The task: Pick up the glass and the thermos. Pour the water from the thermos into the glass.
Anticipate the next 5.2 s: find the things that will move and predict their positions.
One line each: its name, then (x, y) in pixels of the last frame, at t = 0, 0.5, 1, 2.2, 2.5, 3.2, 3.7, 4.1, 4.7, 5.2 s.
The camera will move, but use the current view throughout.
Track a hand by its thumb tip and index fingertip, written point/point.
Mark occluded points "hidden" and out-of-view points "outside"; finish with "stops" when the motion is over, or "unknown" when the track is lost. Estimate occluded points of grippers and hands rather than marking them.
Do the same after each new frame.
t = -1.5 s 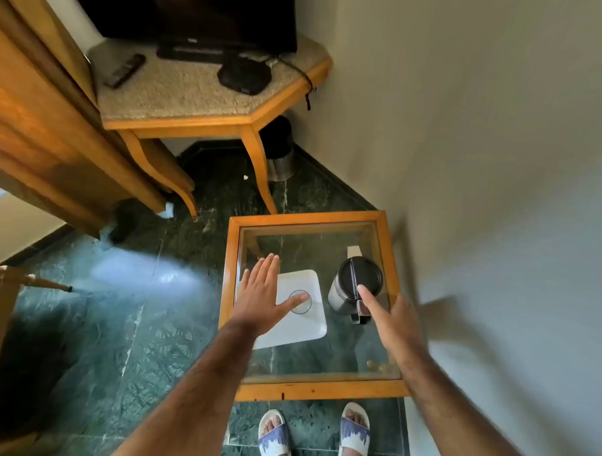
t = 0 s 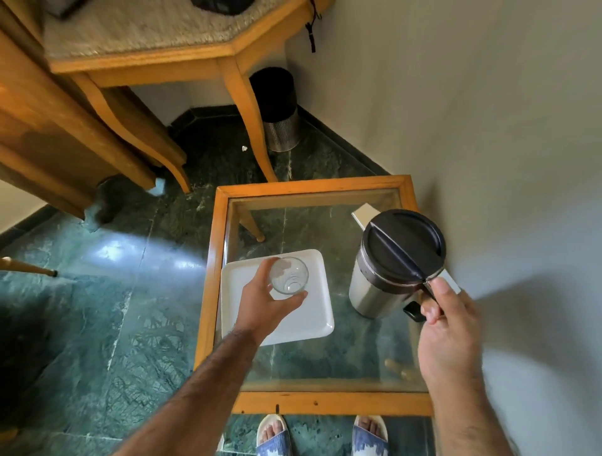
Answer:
clear drinking glass: (289, 276) (272, 248) (112, 209) hidden hidden hidden hidden hidden hidden hidden
steel thermos with black lid: (393, 266) (504, 257) hidden hidden hidden hidden hidden hidden hidden hidden
left hand: (307, 294)/(285, 263) (314, 286)/(272, 222) (252, 252)/(129, 61) unknown
right hand: (436, 283)/(436, 309) outside unknown

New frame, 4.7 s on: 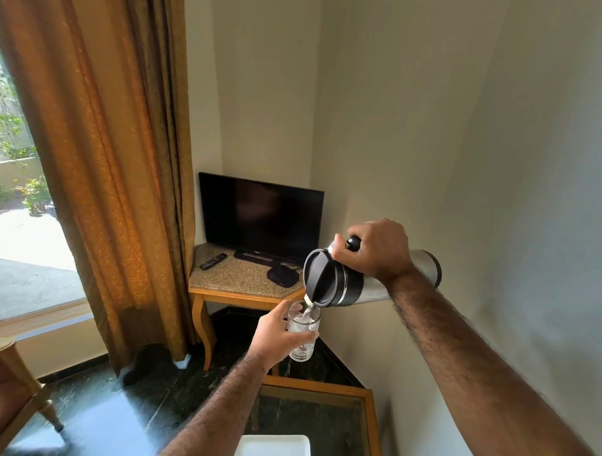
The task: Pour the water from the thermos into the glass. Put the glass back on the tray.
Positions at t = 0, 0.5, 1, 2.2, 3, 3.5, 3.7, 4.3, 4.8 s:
clear drinking glass: (303, 332) (302, 328) (302, 323) (301, 321) (293, 337) (288, 361) (290, 372) (290, 431) (289, 455)
steel thermos with black lid: (369, 278) (363, 272) (361, 267) (358, 276) (344, 329) (341, 348) (342, 361) (342, 398) (341, 420)
left hand: (317, 338)/(305, 309) (317, 335)/(304, 305) (316, 329)/(304, 300) (315, 327)/(304, 299) (307, 345)/(295, 320) (301, 372)/(287, 348) (305, 384)/(290, 360) (300, 446)/(290, 420) outside/(287, 444)
right hand: (339, 236)/(365, 250) (334, 230)/(358, 246) (334, 227)/(358, 240) (338, 230)/(360, 248) (362, 278)/(370, 306) (359, 327)/(363, 340) (361, 348)/(365, 360) (361, 406)/(361, 414) (355, 436)/(353, 439)

